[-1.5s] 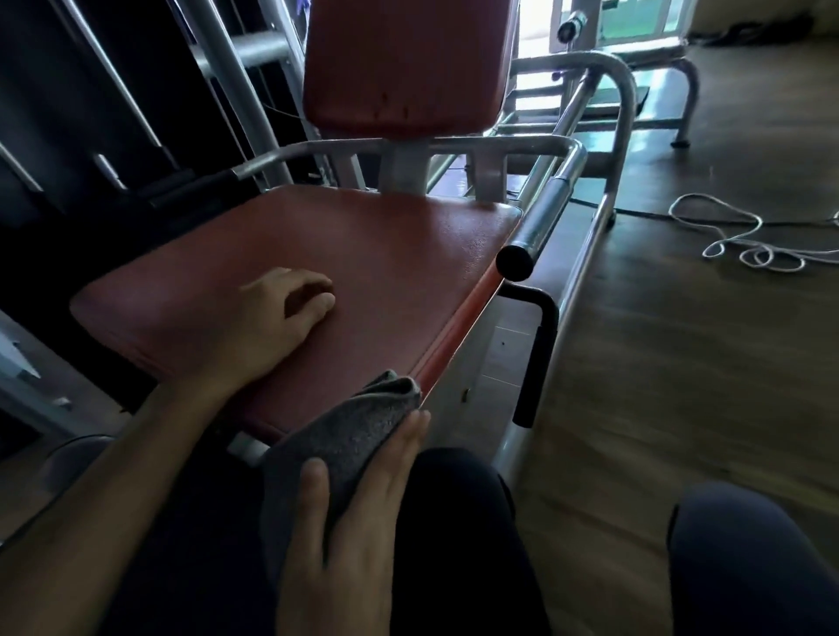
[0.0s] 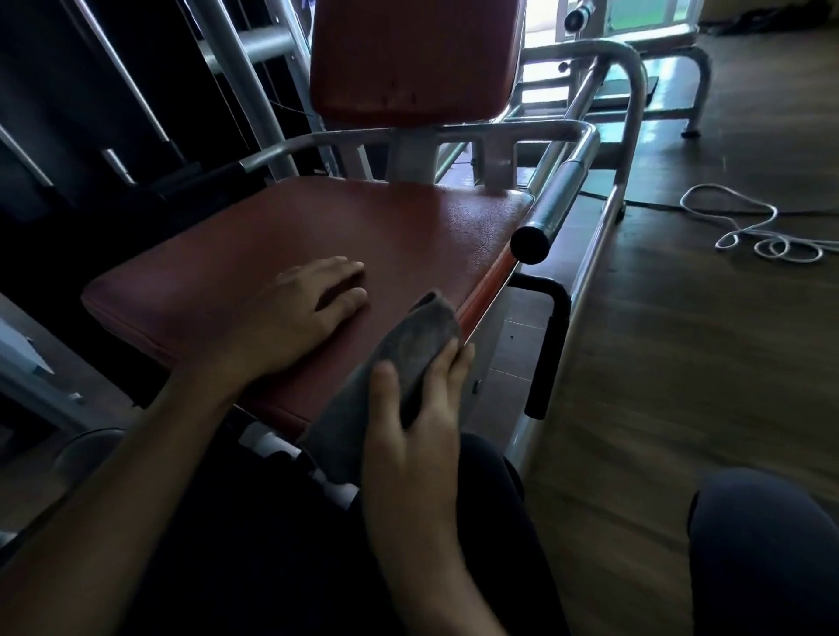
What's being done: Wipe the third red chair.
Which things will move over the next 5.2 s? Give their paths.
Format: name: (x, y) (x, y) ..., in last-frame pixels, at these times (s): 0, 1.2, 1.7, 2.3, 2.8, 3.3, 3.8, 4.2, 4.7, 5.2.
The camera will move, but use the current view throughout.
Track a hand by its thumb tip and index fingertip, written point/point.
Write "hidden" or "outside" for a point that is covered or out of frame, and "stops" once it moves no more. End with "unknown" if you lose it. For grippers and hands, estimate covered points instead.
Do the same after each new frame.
gray cleaning cloth: (400, 361) (397, 382) (346, 444) (436, 326) (394, 386) (482, 252) (503, 224) (448, 305) (414, 363) (515, 201)
right hand: (384, 361)/(456, 325) (388, 391)/(447, 339) (335, 458)/(414, 403) (420, 331)/(474, 307) (379, 394)/(447, 349) (458, 255)/(481, 248) (484, 233)/(466, 251) (423, 310)/(479, 291) (401, 372)/(460, 332) (496, 203)/(492, 236)

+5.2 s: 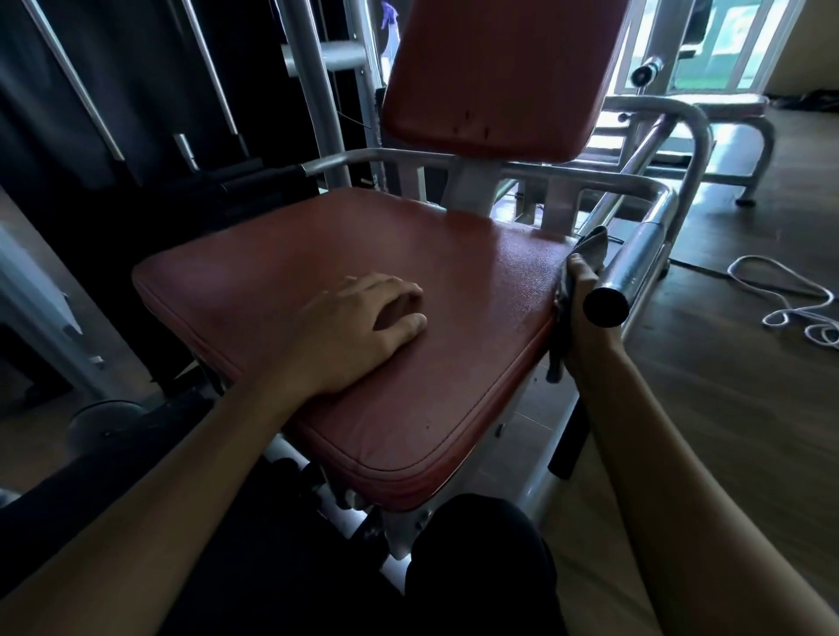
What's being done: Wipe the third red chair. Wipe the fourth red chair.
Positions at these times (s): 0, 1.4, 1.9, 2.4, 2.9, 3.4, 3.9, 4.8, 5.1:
gray cleaning cloth: (583, 253) (484, 306) (390, 270) (376, 256) (386, 262) (389, 269) (365, 242) hidden hidden
left hand: (423, 315)/(425, 286) (343, 279)/(334, 270) (270, 263)/(265, 257) (301, 300)/(282, 294) (304, 313)/(280, 293) (302, 310)/(277, 295) (292, 266)/(260, 273) unknown
right hand: (564, 252)/(551, 283) (390, 306)/(410, 271) (319, 273)/(328, 252) (349, 285)/(338, 257) (368, 293)/(345, 268) (372, 280)/(348, 272) (359, 221)/(340, 245) unknown

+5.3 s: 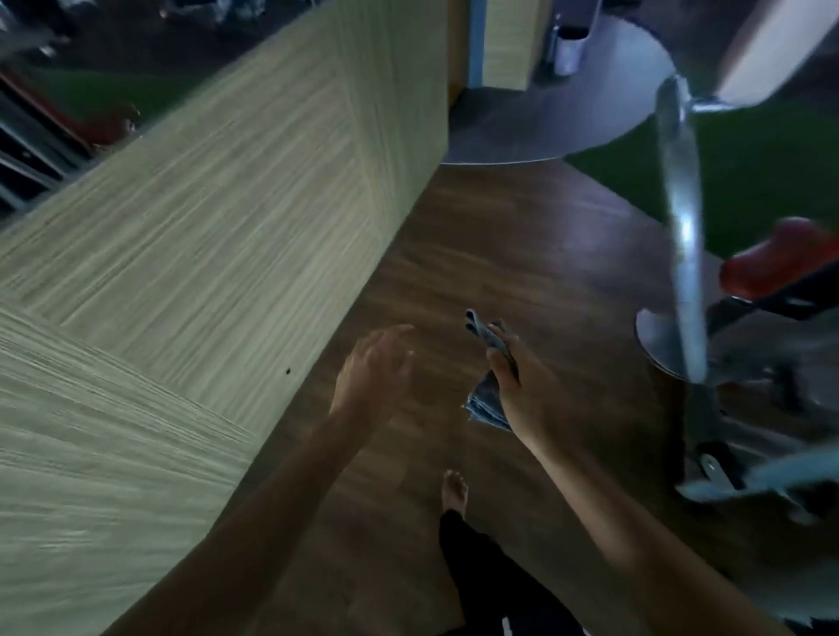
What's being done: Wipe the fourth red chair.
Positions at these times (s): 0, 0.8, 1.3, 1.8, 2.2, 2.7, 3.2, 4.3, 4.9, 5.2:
gray cleaning cloth: (489, 387) (456, 123) (513, 51) (624, 0) outside outside outside (802, 237) stops
left hand: (411, 353)/(410, 327) (414, 109)/(416, 105) (487, 28)/(489, 34) outside outside outside outside outside stops
right hand: (492, 349)/(486, 333) (460, 97)/(459, 96) (522, 32)/(521, 40) outside outside outside outside (818, 238)/(812, 252) (805, 220)/(799, 234) (808, 228)/(798, 242)

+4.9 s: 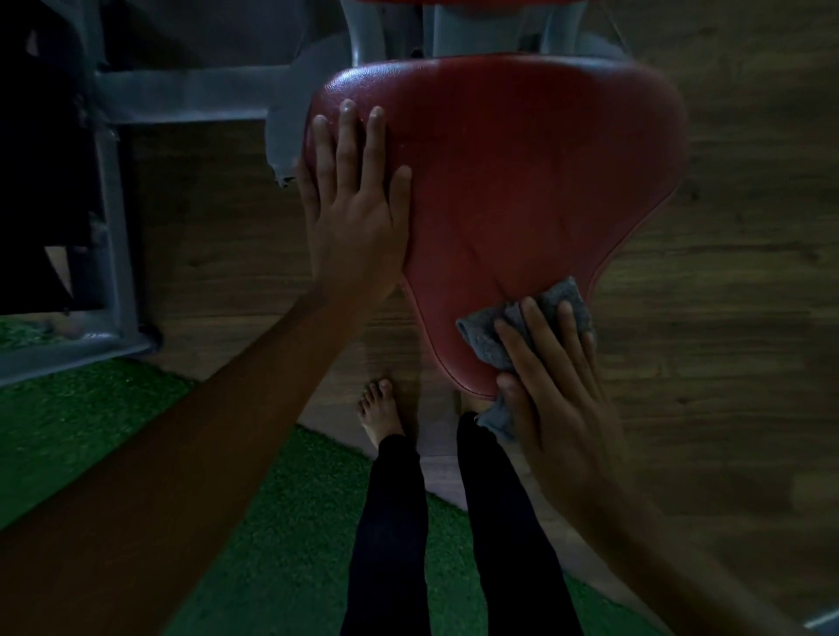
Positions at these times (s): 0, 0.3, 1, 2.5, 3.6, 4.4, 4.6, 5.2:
gray cleaning cloth: (522, 341) (518, 317) (520, 284) (528, 246) (536, 244) (545, 200) (574, 170) (525, 185)
left hand: (399, 167)/(366, 109) (397, 167)/(365, 109) (397, 167)/(365, 109) (405, 159)/(361, 107) (409, 157)/(359, 103) (413, 156)/(361, 102) (414, 155)/(361, 104) (407, 159)/(361, 107)
right hand: (509, 372)/(513, 317) (493, 347)/(508, 288) (474, 291)/(500, 229) (498, 246)/(568, 194) (508, 229)/(545, 176) (509, 186)/(547, 130) (551, 161)/(579, 99) (474, 184)/(483, 122)

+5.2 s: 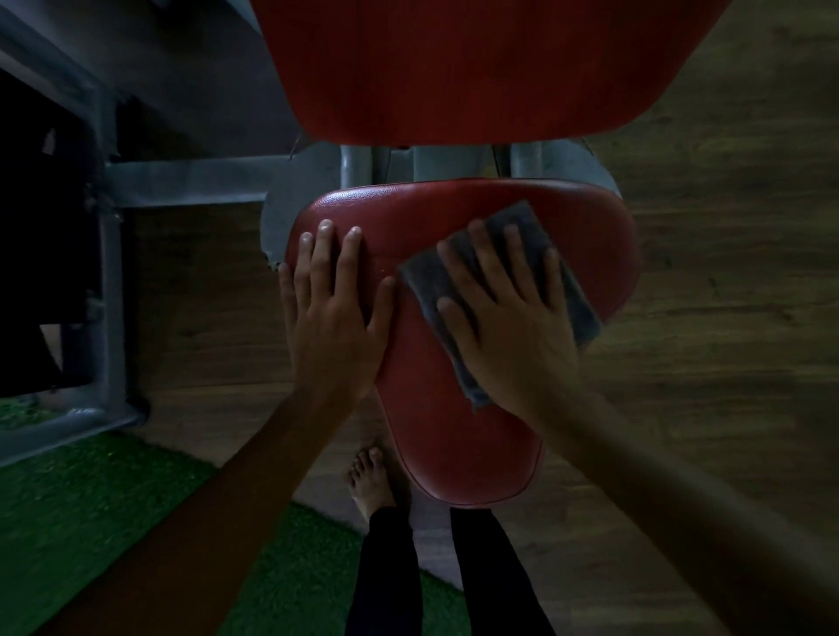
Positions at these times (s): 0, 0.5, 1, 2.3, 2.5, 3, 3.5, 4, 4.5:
gray cleaning cloth: (498, 295) (530, 266) (506, 349) (434, 307) (427, 316) (401, 331) (382, 308) (359, 250) (407, 312)
left hand: (388, 274)/(346, 226) (388, 277)/(346, 226) (465, 294)/(464, 264) (464, 302)/(416, 249) (460, 311)/(409, 265) (438, 332)/(383, 287) (420, 315)/(365, 271) (386, 246)/(334, 207) (440, 301)/(393, 253)
right hand: (451, 296)/(458, 239) (492, 271)/(500, 215) (524, 277)/(526, 228) (499, 236)/(509, 183) (497, 238)/(510, 184) (498, 254)/(511, 202) stops

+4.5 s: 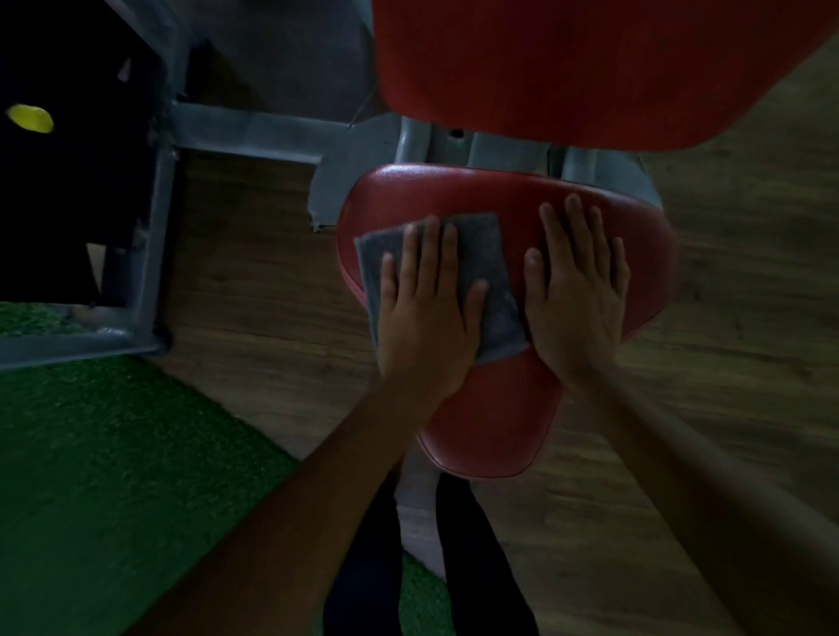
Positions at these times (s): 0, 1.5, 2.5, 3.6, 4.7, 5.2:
gray cleaning cloth: (443, 288) (461, 235) (402, 215) (385, 285) (446, 447) (452, 408)
left hand: (477, 283)/(441, 230) (458, 237)/(456, 174) (365, 209)/(378, 178) (386, 293)/(334, 261) (438, 450)/(397, 392) (440, 410)/(401, 347)
right hand: (540, 250)/(559, 202) (504, 241)/(520, 225) (401, 269)/(451, 229) (474, 300)/(477, 265) (494, 315)/(516, 271) (488, 309)/(512, 264)

